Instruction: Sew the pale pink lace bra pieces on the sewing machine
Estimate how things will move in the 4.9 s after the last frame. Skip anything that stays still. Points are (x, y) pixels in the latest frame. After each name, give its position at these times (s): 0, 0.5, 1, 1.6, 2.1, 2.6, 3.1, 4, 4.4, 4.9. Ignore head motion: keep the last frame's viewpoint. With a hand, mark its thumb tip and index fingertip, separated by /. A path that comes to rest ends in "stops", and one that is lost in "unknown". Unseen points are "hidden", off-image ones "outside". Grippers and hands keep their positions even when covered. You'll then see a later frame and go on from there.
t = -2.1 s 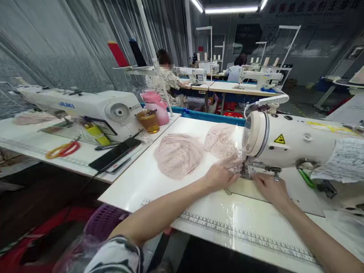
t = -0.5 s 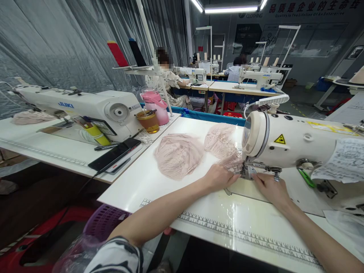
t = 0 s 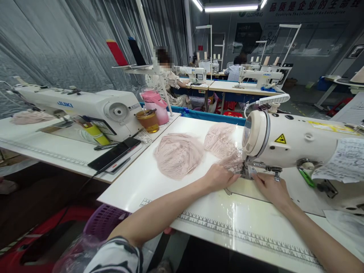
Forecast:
pale pink lace bra piece: (179, 155) (179, 155) (179, 155) (179, 155) (183, 154) (175, 177) (231, 211) (231, 200) stops
left hand: (239, 176)/(226, 184) (239, 175)/(226, 184) (241, 177)/(228, 182) (197, 172)/(195, 169) (185, 153)/(180, 155) (216, 162)/(209, 160) (247, 182)/(244, 181) (246, 187)/(248, 174) stops
right hand: (253, 175)/(257, 184) (253, 176)/(255, 182) (255, 177)/(256, 182) (258, 177)/(257, 184) (258, 177)/(258, 184) (257, 176)/(257, 181) (259, 172)/(261, 179) (255, 178)/(249, 175) (255, 176)/(248, 173) (257, 174)/(249, 170)

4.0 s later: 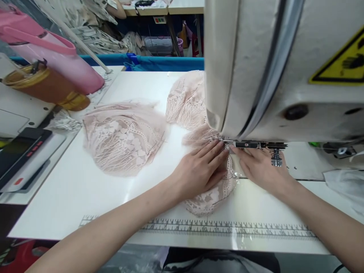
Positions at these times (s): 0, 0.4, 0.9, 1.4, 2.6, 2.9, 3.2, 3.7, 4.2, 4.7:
pale pink lace bra piece: (212, 182) (211, 181) (210, 181) (206, 178) (208, 161) (211, 161) (214, 158) (213, 156) (213, 153) (210, 151)
left hand: (226, 172)/(229, 151) (227, 171)/(230, 151) (226, 171)/(231, 152) (225, 170)/(229, 151) (202, 194)/(195, 186) (211, 187)/(210, 186) (223, 196)/(222, 179) (219, 178)/(213, 185) (219, 177)/(223, 169) (217, 175)/(220, 168)
right hand: (240, 154)/(231, 149) (240, 153)/(231, 148) (242, 150)/(232, 144) (239, 149)/(232, 142) (238, 173)/(225, 171) (233, 178)/(227, 172) (234, 180)/(233, 183) (231, 177)/(226, 176) (235, 176)/(228, 178) (233, 174)/(224, 179)

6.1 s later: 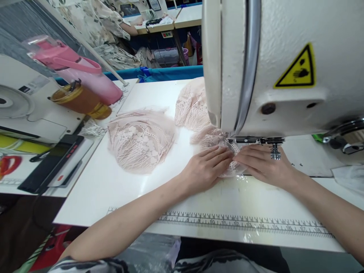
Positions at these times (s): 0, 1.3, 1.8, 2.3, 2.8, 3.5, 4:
pale pink lace bra piece: (219, 149) (213, 146) (213, 145) (214, 145) (213, 144) (211, 141) (210, 141)
left hand: (228, 170)/(234, 160) (217, 163)/(224, 156) (223, 165)/(229, 151) (225, 166)/(232, 150) (223, 168)/(232, 156) (218, 163)/(228, 150) (221, 165)/(228, 150)
right hand: (243, 158)/(240, 159) (240, 159)/(228, 159) (244, 155)/(233, 155) (243, 154)/(233, 149) (243, 155)/(233, 151) (234, 161)/(229, 164) (236, 160)/(229, 162)

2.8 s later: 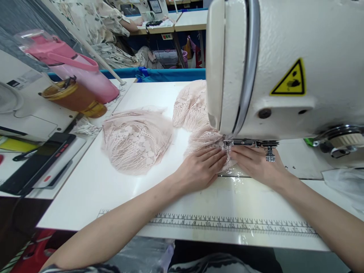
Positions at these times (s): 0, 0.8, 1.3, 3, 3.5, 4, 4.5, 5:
left hand: (219, 170)/(228, 158) (215, 165)/(225, 152) (218, 167)/(225, 152) (220, 164)/(223, 160) (218, 162)/(222, 158) (218, 163)/(225, 156) stops
right hand: (239, 157)/(229, 154) (231, 163)/(226, 166) (232, 162)/(226, 164) (238, 157)/(230, 156) (231, 163)/(224, 163) (233, 161)/(225, 162) stops

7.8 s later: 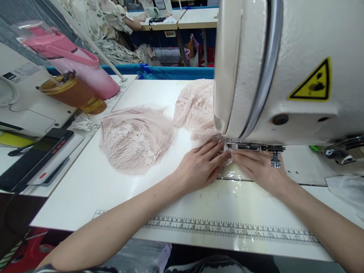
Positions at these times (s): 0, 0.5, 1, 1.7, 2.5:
right hand: (240, 155)/(236, 159) (239, 157)/(234, 157) (233, 168)/(228, 161) (233, 166)/(230, 154) (232, 166)/(230, 155)

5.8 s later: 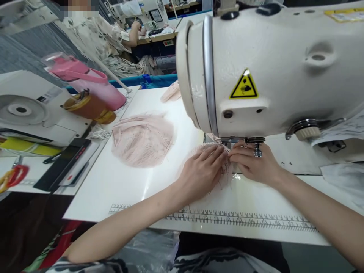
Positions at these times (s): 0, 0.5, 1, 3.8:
pale pink lace bra piece: (206, 173) (201, 166) (201, 166) (204, 152)
left hand: (222, 167)/(227, 153) (219, 160)/(223, 147) (220, 159)/(224, 148) (212, 164)/(223, 153)
right hand: (241, 156)/(232, 160) (239, 155)/(225, 154) (239, 154)/(224, 152) (231, 167)/(223, 168)

